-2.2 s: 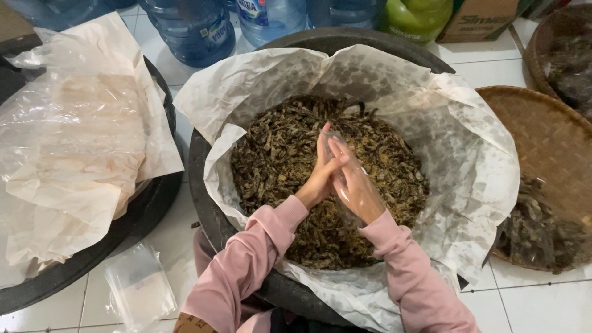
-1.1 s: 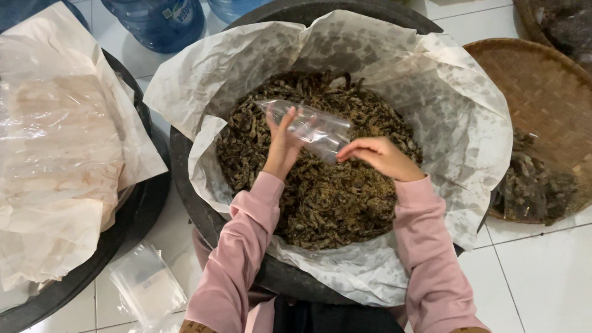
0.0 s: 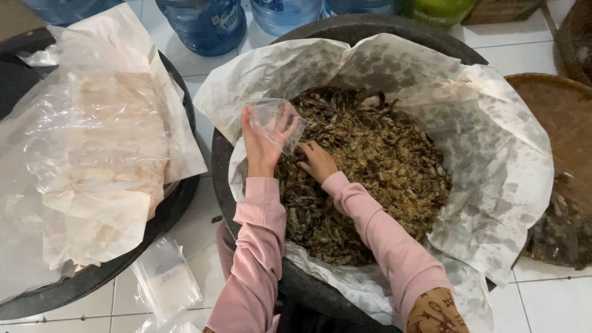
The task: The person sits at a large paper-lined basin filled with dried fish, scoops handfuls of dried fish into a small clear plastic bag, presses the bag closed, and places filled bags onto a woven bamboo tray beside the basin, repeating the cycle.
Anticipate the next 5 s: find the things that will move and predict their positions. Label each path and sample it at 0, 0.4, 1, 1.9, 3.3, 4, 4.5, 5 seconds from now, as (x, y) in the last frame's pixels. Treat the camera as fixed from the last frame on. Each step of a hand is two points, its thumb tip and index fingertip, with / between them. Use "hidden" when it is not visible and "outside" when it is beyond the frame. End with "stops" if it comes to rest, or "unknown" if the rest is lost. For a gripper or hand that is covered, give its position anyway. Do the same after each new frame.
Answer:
small clear plastic bag: (276, 123) (277, 123) (287, 121) (310, 127) (275, 126) (269, 124) (286, 122) (296, 116)
small dried fish: hidden hidden (317, 141) (308, 127) hidden hidden hidden hidden
small dried fish: hidden hidden hidden hidden hidden hidden (311, 136) (283, 110)
left hand: (244, 110)/(254, 98) (243, 109)/(252, 99) (254, 109)/(261, 101) (299, 114)/(291, 108) (236, 103)/(260, 92) (232, 102)/(264, 91) (247, 99)/(264, 94) (270, 100)/(299, 104)
right hand: (298, 163)/(297, 143) (289, 150)/(291, 133) (317, 142)/(319, 132) (334, 146)/(326, 135) (303, 143)/(303, 130) (290, 127)/(289, 118) (332, 136)/(331, 128) (301, 138)/(293, 124)

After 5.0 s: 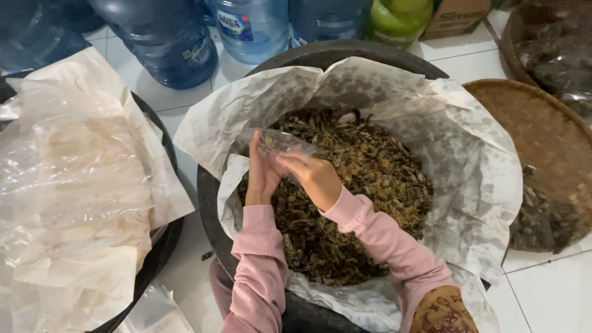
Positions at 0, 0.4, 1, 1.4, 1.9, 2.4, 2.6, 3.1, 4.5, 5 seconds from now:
small clear plastic bag: (282, 148) (304, 141) (276, 141) (276, 138) (274, 136) (290, 139) (296, 143) (330, 149) (281, 140) (306, 146)
small dried fish: (270, 145) (296, 144) (276, 141) (276, 141) (274, 140) (291, 146) hidden hidden hidden hidden
small dried fish: hidden hidden hidden hidden hidden (359, 117) (367, 148) (336, 145) hidden hidden
left hand: (255, 134)/(283, 135) (273, 127)/(287, 123) (252, 130)/(282, 122) (252, 129)/(282, 120) (251, 130)/(280, 120) (267, 132)/(291, 126) (272, 132)/(297, 126) (311, 130)/(330, 132) (245, 131)/(268, 120) (275, 131)/(297, 125)
right hand: (291, 169)/(282, 157) (325, 160)/(316, 152) (349, 136)/(347, 134) (320, 118)/(320, 112) (306, 114)/(308, 114) (368, 125)/(372, 121) (383, 155)/(388, 148) (352, 162)/(349, 146) (306, 148)/(307, 140) (378, 166)/(387, 160)

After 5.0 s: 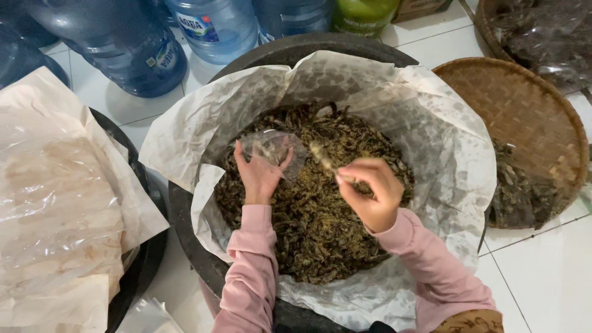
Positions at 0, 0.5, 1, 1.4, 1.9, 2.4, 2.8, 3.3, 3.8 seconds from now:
small clear plastic bag: (273, 153) (290, 154) (264, 154) (254, 153) (253, 153) (261, 154) (264, 155) (259, 156) (251, 158)
small dried fish: (323, 158) (281, 150) hidden hidden hidden hidden hidden hidden hidden
small dried fish: hidden hidden hidden hidden hidden (305, 156) (258, 157) hidden hidden
left hand: (237, 142)/(263, 131) (257, 139)/(289, 135) (227, 141)/(261, 131) (216, 146)/(245, 134) (214, 146)/(248, 132) (222, 146)/(253, 137) (229, 143)/(261, 132) (229, 148)/(258, 132) (218, 148)/(251, 134)
right hand: (337, 173)/(343, 169) (295, 175)/(289, 164) (323, 156)/(317, 157) (292, 159)/(286, 154) (281, 155)/(273, 151) (319, 161)/(321, 151) (273, 169)/(272, 157) (267, 183)/(243, 165) (296, 184)/(264, 182)

